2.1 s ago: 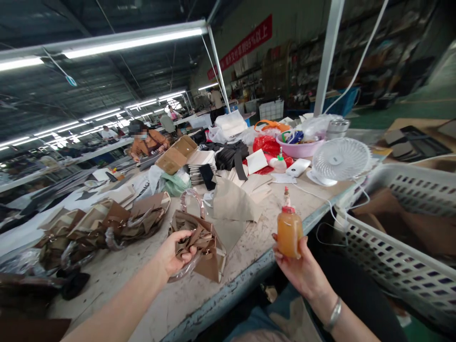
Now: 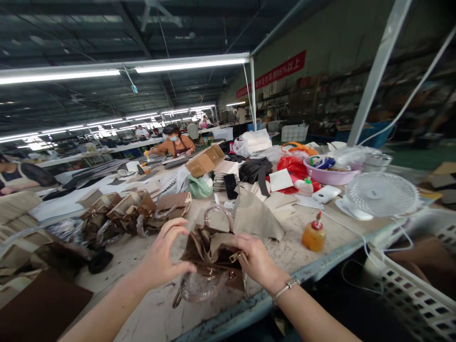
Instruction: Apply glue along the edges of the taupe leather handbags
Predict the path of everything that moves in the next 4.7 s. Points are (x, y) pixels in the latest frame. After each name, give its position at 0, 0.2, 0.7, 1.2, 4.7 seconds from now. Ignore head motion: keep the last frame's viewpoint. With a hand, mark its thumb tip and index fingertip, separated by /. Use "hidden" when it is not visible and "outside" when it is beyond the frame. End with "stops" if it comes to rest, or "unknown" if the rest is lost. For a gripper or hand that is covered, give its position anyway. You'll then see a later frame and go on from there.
amber glue bottle with red nozzle: (313, 236) (313, 236) (313, 236) (313, 236) (273, 259)
taupe leather handbag: (212, 260) (218, 261) (219, 255) (223, 253) (219, 291)
left hand: (198, 260)/(193, 233) (211, 274)/(213, 229) (223, 251)/(225, 245) (232, 261)/(235, 247) (225, 237)/(223, 245)
right hand: (240, 251)/(224, 253) (240, 252)/(225, 254) (240, 258)/(231, 229) (238, 251)/(235, 255) (284, 270)/(273, 265)

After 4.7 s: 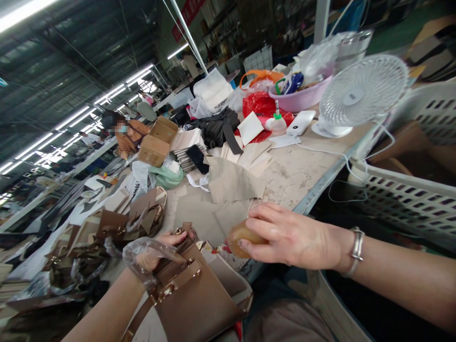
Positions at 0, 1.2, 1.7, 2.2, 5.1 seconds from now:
amber glue bottle with red nozzle: (242, 240) (248, 245) (252, 249) (260, 266) (251, 255)
right hand: (257, 249)/(244, 247) (262, 246)/(247, 247) (264, 252)/(250, 252) (274, 266)/(261, 267) (267, 258)/(247, 253)

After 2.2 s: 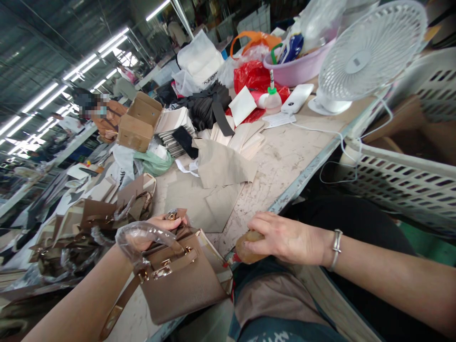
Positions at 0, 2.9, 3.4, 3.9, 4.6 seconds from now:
amber glue bottle with red nozzle: (248, 248) (240, 238) (241, 240) (238, 231) (241, 233)
taupe leather handbag: (182, 276) hidden (178, 260) (175, 257) (180, 258)
right hand: (261, 248)/(249, 249) (255, 240)/(236, 236) (253, 240)/(235, 238) (257, 233)/(232, 228) (259, 234)/(239, 234)

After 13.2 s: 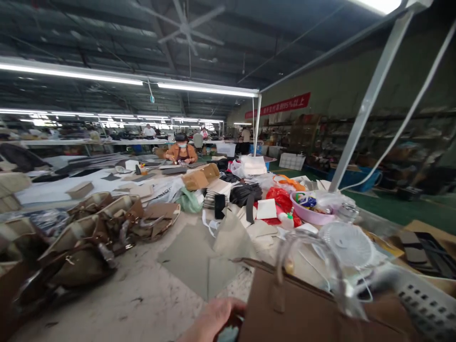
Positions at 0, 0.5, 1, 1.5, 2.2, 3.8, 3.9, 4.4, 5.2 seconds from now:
taupe leather handbag: (310, 309) (191, 297) (185, 300) (188, 298) (196, 301) (184, 309) (181, 316) (181, 323) (173, 335)
left hand: (230, 302)/(252, 314) (173, 311)/(180, 297) (162, 332)/(168, 332) (177, 290)/(190, 279) (192, 304)/(199, 302) (158, 318)/(176, 307) (153, 331)/(173, 316) (178, 315)/(187, 308) (177, 326)/(186, 319)

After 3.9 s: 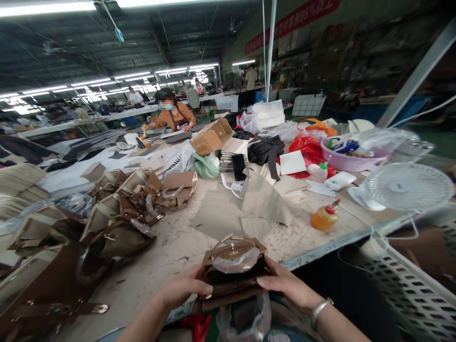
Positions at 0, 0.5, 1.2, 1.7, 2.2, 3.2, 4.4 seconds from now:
taupe leather handbag: (234, 276) (236, 282) (232, 294) (227, 289) (237, 278) (241, 271) (254, 281)
left hand: (211, 291)/(224, 274) (231, 275)/(235, 266) (234, 287)/(239, 277) (205, 304)/(205, 267) (220, 283)/(228, 256) unknown
right hand: (261, 279)/(248, 256) (249, 298)/(242, 262) outside/(229, 267) (235, 295)/(226, 294) (241, 304)/(228, 277) (255, 278)/(252, 282) (277, 288)/(284, 291)

